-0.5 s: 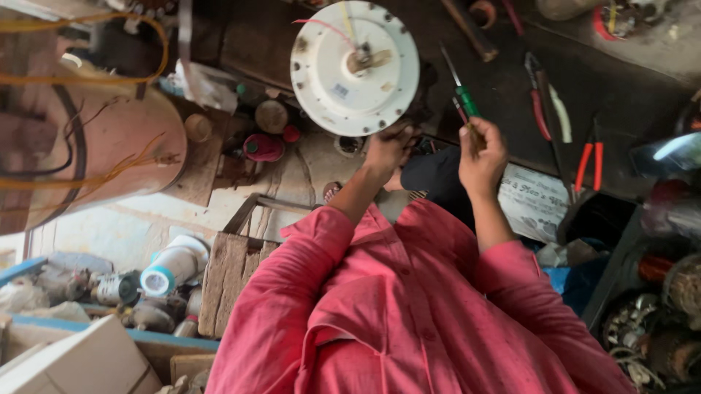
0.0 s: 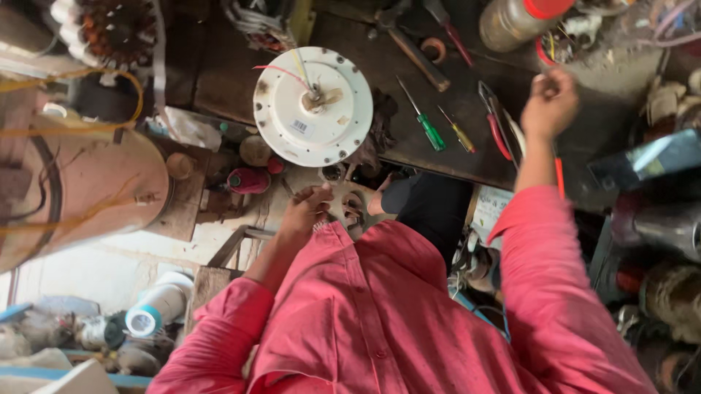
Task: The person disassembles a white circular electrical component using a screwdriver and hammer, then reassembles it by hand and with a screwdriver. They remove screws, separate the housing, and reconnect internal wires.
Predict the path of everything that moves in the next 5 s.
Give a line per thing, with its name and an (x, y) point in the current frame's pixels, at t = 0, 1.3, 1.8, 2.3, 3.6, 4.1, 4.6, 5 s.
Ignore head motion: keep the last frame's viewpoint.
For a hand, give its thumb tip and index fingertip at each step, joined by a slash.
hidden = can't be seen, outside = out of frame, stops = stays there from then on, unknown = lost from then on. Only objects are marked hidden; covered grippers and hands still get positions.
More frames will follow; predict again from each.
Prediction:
white circular fan motor housing: (313, 106) (313, 106) (313, 106) (313, 106) hidden (306, 149) stops
small white capacitor with wire leads: hidden hidden hidden hidden (288, 196) (299, 197) (325, 197) (351, 167)
left hand: (324, 188)/(326, 193) (300, 189)/(305, 197) (264, 184)/(274, 186) (372, 185)/(369, 168) (284, 177)/(294, 167) (303, 175)/(305, 162) (326, 178)/(334, 172) (360, 162)/(360, 153)

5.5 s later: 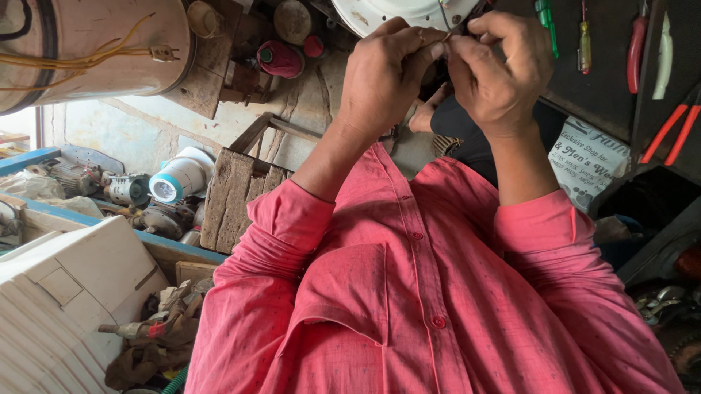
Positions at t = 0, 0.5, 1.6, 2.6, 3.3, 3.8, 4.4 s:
small white capacitor with wire leads: hidden hidden (397, 67) (351, 17) (356, 20) (360, 21) hidden
left hand: (438, 47)/(442, 30) (426, 39)/(438, 23) (391, 60)/(404, 41) (396, 55)/(412, 37) (424, 56)/(423, 40) (432, 59)/(428, 44) (438, 56)/(435, 35)
right hand: (459, 41)/(457, 41) (447, 33)/(470, 31) (453, 44)/(445, 39) (470, 21)/(483, 18) (442, 59)/(453, 63) (449, 49)/(459, 58) (452, 49)/(463, 61)

